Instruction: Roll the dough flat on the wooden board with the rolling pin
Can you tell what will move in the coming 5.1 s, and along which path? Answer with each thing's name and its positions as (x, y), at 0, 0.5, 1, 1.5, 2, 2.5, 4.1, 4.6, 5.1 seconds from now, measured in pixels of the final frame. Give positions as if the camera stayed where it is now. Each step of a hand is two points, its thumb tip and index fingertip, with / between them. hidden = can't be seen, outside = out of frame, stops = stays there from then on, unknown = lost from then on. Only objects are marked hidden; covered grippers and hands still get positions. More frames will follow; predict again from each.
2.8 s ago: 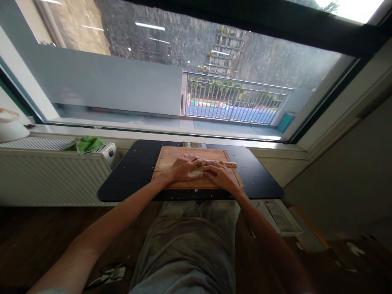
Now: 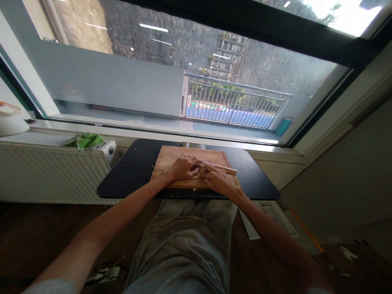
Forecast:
wooden rolling pin with red and white label: (209, 166) (210, 167) (209, 166) (202, 164) (192, 163) stops
left hand: (198, 170)/(202, 162) (195, 168)/(202, 162) (196, 168)/(202, 161) (191, 160)/(190, 161) (177, 152)/(175, 157) (177, 156)/(176, 157) (183, 154)/(180, 157) (183, 158)/(179, 163) (183, 155)/(179, 160)

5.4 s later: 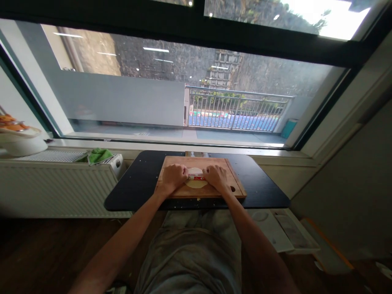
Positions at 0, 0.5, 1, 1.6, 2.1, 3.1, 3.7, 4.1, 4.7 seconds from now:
left hand: (185, 166)/(182, 171) (185, 161)/(182, 164) (184, 164)/(181, 162) (185, 159)/(182, 158) (184, 162)/(182, 160) (186, 167)/(184, 163) (185, 161)/(184, 160) (186, 167)/(185, 165) (186, 165)/(186, 159)
right hand: (205, 168)/(207, 173) (205, 161)/(206, 163) (205, 165)/(208, 156) (207, 160)/(209, 152) (208, 163)/(209, 156) (210, 168)/(208, 160) (209, 164)/(207, 158) stops

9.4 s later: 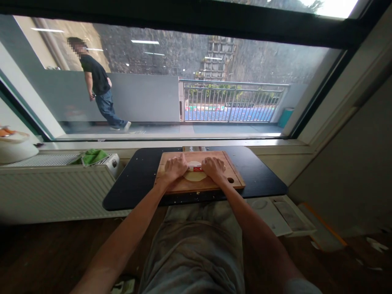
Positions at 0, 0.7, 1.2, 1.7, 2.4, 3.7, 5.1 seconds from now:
wooden rolling pin with red and white label: (195, 169) (195, 167) (194, 166) (195, 166) (194, 165) (195, 171) (196, 178)
left hand: (184, 160)/(182, 160) (185, 161)/(182, 163) (185, 159)/(182, 162) (187, 162)/(184, 165) (186, 159)/(183, 162) (188, 162)/(187, 159) (189, 176)/(193, 171)
right hand: (205, 161)/(206, 165) (206, 157)/(206, 158) (204, 157)/(205, 162) (203, 159)/(204, 163) (201, 157)/(203, 161) (202, 161)/(201, 157) (201, 170)/(202, 168)

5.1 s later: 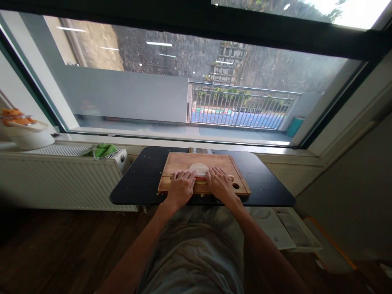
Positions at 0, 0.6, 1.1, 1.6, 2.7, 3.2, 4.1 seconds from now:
wooden rolling pin with red and white label: (200, 179) (200, 177) (202, 175) (201, 179) (202, 174) (202, 176) (202, 163)
left hand: (194, 177)/(198, 172) (188, 170)/(187, 166) (188, 165)/(190, 163) (190, 168)/(190, 161) unknown
right hand: (207, 172)/(207, 170) (220, 170)/(218, 160) (220, 168)/(217, 162) (221, 173)/(217, 166) (218, 168)/(214, 162) (219, 169)/(215, 166) (215, 158)/(215, 158)

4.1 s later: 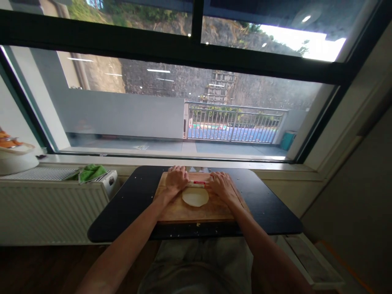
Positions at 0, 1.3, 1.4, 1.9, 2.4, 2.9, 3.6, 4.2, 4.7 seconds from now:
left hand: (185, 171)/(185, 171) (185, 175)/(184, 174) (185, 174)/(182, 177) (185, 175)/(182, 178) (184, 173)/(181, 178) (184, 173)/(181, 178) (178, 167)/(177, 175) (182, 174)/(179, 178) (180, 171)/(178, 177)

